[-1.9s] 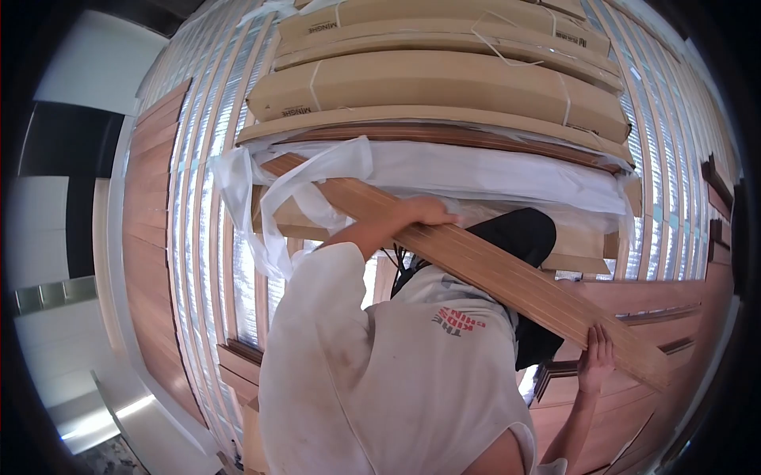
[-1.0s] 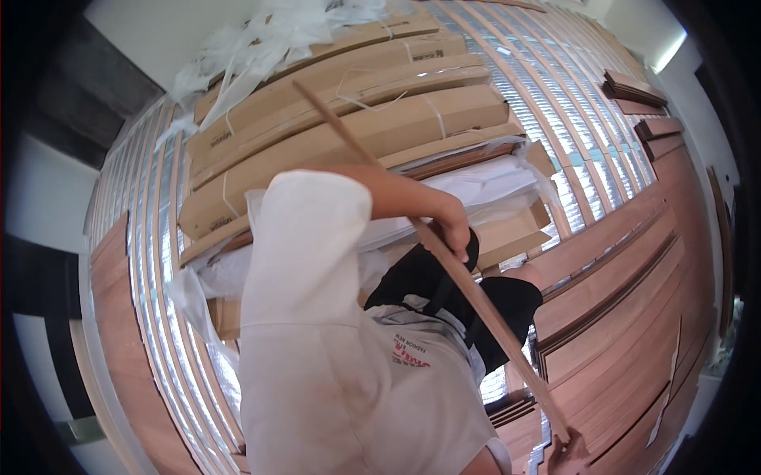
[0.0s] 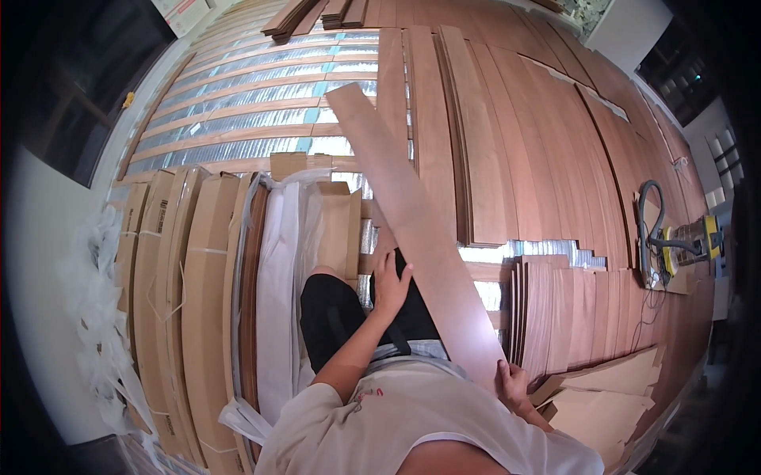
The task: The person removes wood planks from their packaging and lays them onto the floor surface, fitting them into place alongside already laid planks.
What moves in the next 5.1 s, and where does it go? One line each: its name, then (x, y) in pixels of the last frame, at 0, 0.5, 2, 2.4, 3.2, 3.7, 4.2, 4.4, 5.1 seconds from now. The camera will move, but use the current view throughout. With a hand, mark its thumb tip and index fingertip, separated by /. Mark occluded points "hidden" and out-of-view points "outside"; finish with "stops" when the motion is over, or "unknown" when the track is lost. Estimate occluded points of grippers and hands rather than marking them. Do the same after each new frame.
reddish wood plank: (426, 243) (471, 198) (453, 147) (432, 121) (427, 141) stops
reddish wood plank: hidden hidden hidden hidden hidden hidden (271, 352) (271, 352) (278, 282)
white foam wrapping sheet: (279, 297) (279, 297) (279, 297) (279, 297) (279, 297) (279, 297) (282, 330) (327, 426) (304, 394)
left hand: (409, 267)/(391, 252) (465, 321)/(464, 316) (446, 229)/(444, 231) (425, 212)/(419, 209) (290, 336)/(284, 328) (295, 332)/(280, 324) (301, 394)/(291, 381) (374, 474)/(374, 472) (296, 345)/(261, 324)
right hand: (502, 361)/(501, 378) (511, 322)/(504, 340) (485, 252)/(478, 256) (463, 250)/(450, 250) (469, 335)/(471, 339) (472, 334)/(474, 333) (477, 329)/(477, 328) (476, 327)/(474, 326) (477, 339)/(479, 342)

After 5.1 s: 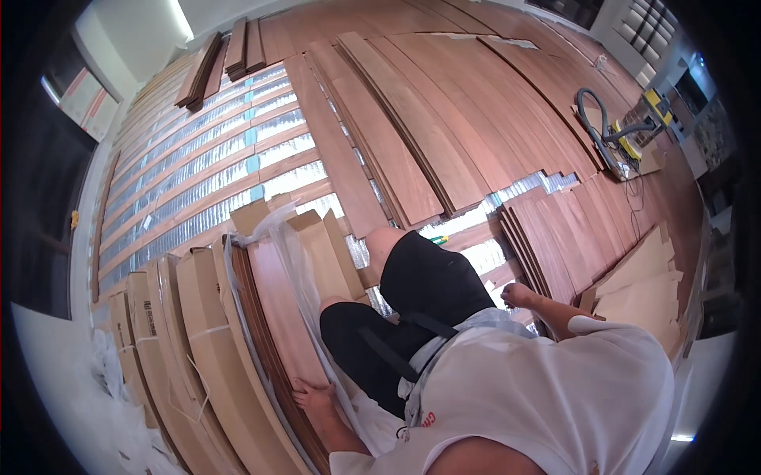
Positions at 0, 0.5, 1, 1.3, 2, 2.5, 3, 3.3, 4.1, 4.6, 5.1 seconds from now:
reddish wood plank: (289, 332) (280, 340) (326, 274) (366, 235) (446, 297) (365, 279) (430, 210) (437, 188) (425, 155) (390, 131) (377, 127)
left hand: (335, 385)/(292, 380) (330, 394)/(288, 385) (380, 358)/(321, 341) (351, 338)/(324, 332) (414, 309)/(396, 330) (450, 267)/(421, 267) (459, 254)/(450, 238) (488, 280)/(480, 274) (451, 225)/(456, 233) (418, 208)/(420, 207) (323, 378)/(319, 377)
right hand: (500, 298)/(503, 300) (485, 286)/(486, 288) (398, 311)/(382, 304) (384, 270)/(372, 275) (517, 222)/(509, 241) (541, 267)/(548, 281) (544, 295)/(542, 318) (511, 243)/(511, 262) (502, 208)/(488, 224) (456, 221)/(442, 228) (444, 257)/(442, 260)

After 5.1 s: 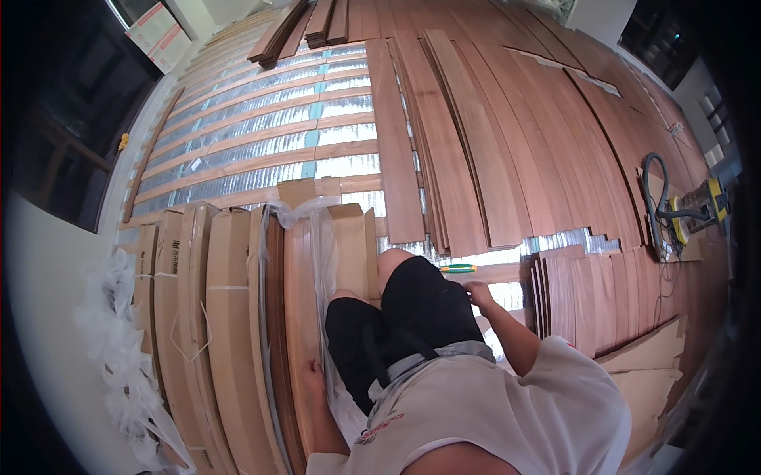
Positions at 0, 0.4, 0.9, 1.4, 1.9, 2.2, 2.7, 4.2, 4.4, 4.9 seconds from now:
wood plank with dark mark: (303, 327) (303, 327) (302, 322) (301, 317) (295, 323) (325, 329) (372, 297) (400, 334) (400, 274) (463, 225)
left hand: (317, 361)/(313, 358) (314, 361)/(297, 355) (327, 364)/(290, 354) (328, 367)/(291, 354) (322, 381)/(285, 364) (341, 406)/(315, 372) (317, 371)/(337, 363) (450, 309)/(431, 311) (483, 305)/(465, 294) (510, 307)/(494, 290)
right hand: (465, 285)/(461, 287) (508, 342)/(508, 341) (486, 327)/(486, 325) (498, 341)/(500, 342) (493, 321)/(494, 319) (433, 280)/(429, 263) (346, 258)/(342, 240) (536, 322)/(545, 324) (536, 353)/(541, 361) (525, 380)/(524, 392)

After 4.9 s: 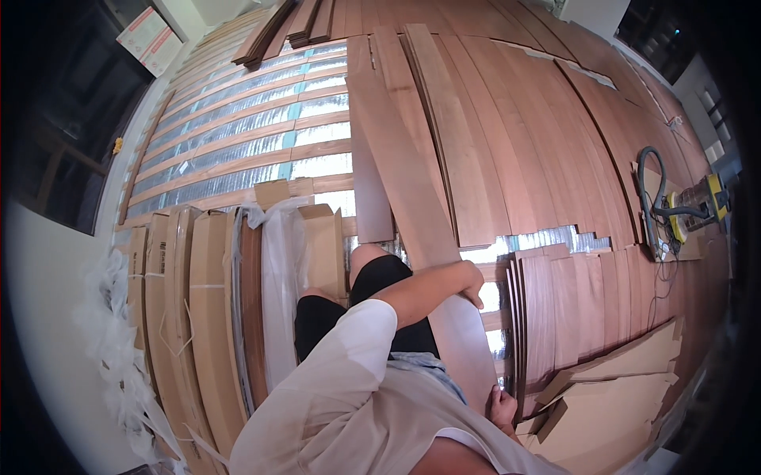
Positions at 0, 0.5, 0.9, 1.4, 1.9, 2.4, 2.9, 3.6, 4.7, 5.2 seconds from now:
wood plank with dark mark: (422, 226) (437, 225) (441, 190) (425, 168) (426, 151) (410, 163) stops
left hand: (479, 310)/(465, 292) (483, 306)/(472, 292) (433, 288)/(432, 280) (435, 280)/(430, 274) (417, 257)/(416, 253) (279, 339)/(279, 336) (263, 360)/(257, 352) (260, 364)/(247, 355) (269, 359)/(259, 356) (348, 471)/(393, 450)
right hand: (496, 387)/(496, 399) (496, 388)/(490, 405) (501, 330)/(499, 349) (478, 229)/(465, 238) (454, 250)/(444, 247) (444, 290)/(439, 287) outside outside (336, 334)/(332, 329) (416, 317)/(413, 313)

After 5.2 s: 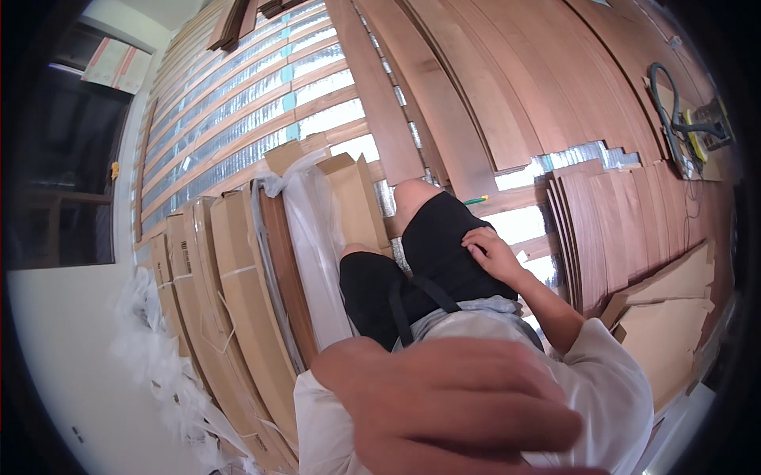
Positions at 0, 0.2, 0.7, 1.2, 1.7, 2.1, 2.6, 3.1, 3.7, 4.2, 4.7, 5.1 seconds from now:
wood plank with dark mark: (430, 93) (430, 93) (430, 93) (430, 93) (434, 83) (427, 80) (420, 87) (432, 72) stops
brown wood plank: (288, 285) (288, 285) (288, 285) (288, 285) (288, 285) (288, 285) (288, 285) (288, 285) (288, 285) (300, 326) (306, 309) (293, 311)
left hand: (511, 472)/(555, 417) (567, 415)/(586, 386) (352, 294)/(347, 295) (353, 309)/(347, 312) (356, 305)/(347, 308) (356, 305)/(347, 308) (355, 307)/(347, 311) (317, 329)/(308, 324) (325, 335)/(302, 330) (328, 329)/(306, 330) (318, 333)/(315, 330) (328, 375)/(318, 363)
right hand: (472, 250)/(469, 247) (475, 249)/(470, 246) (476, 194)/(472, 198) (457, 195)/(453, 198) (469, 181)/(460, 186) (472, 178)/(460, 183) (477, 184)/(465, 189) (524, 260)/(525, 251) (515, 257)/(512, 251) (523, 250)/(519, 248) (513, 258)/(510, 254) (485, 193)/(485, 188)

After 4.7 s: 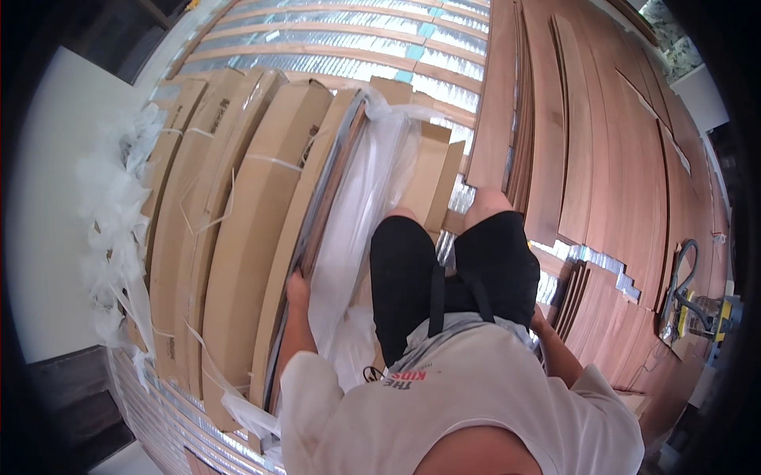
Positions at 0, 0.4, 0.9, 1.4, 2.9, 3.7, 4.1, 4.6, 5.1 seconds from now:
brown wood plank: (314, 243) (334, 240) (409, 295) (401, 316) (499, 218) (545, 216) (549, 204) (544, 165) (514, 99)
left hand: (303, 273)/(300, 270) (308, 324)/(305, 306) (390, 356)/(381, 332) (349, 323)/(355, 331) (544, 258)/(524, 251) (559, 218)/(555, 210) (506, 260)/(507, 244) (516, 316)/(526, 321) (474, 207)/(477, 202)
right hand: (518, 307)/(515, 302) (550, 242)/(547, 238) (466, 235)/(462, 230) (543, 147)/(529, 140) (564, 381)/(554, 396) (564, 354)/(551, 374) (573, 319)/(565, 333) (557, 177)/(543, 181) (541, 211)/(535, 206)

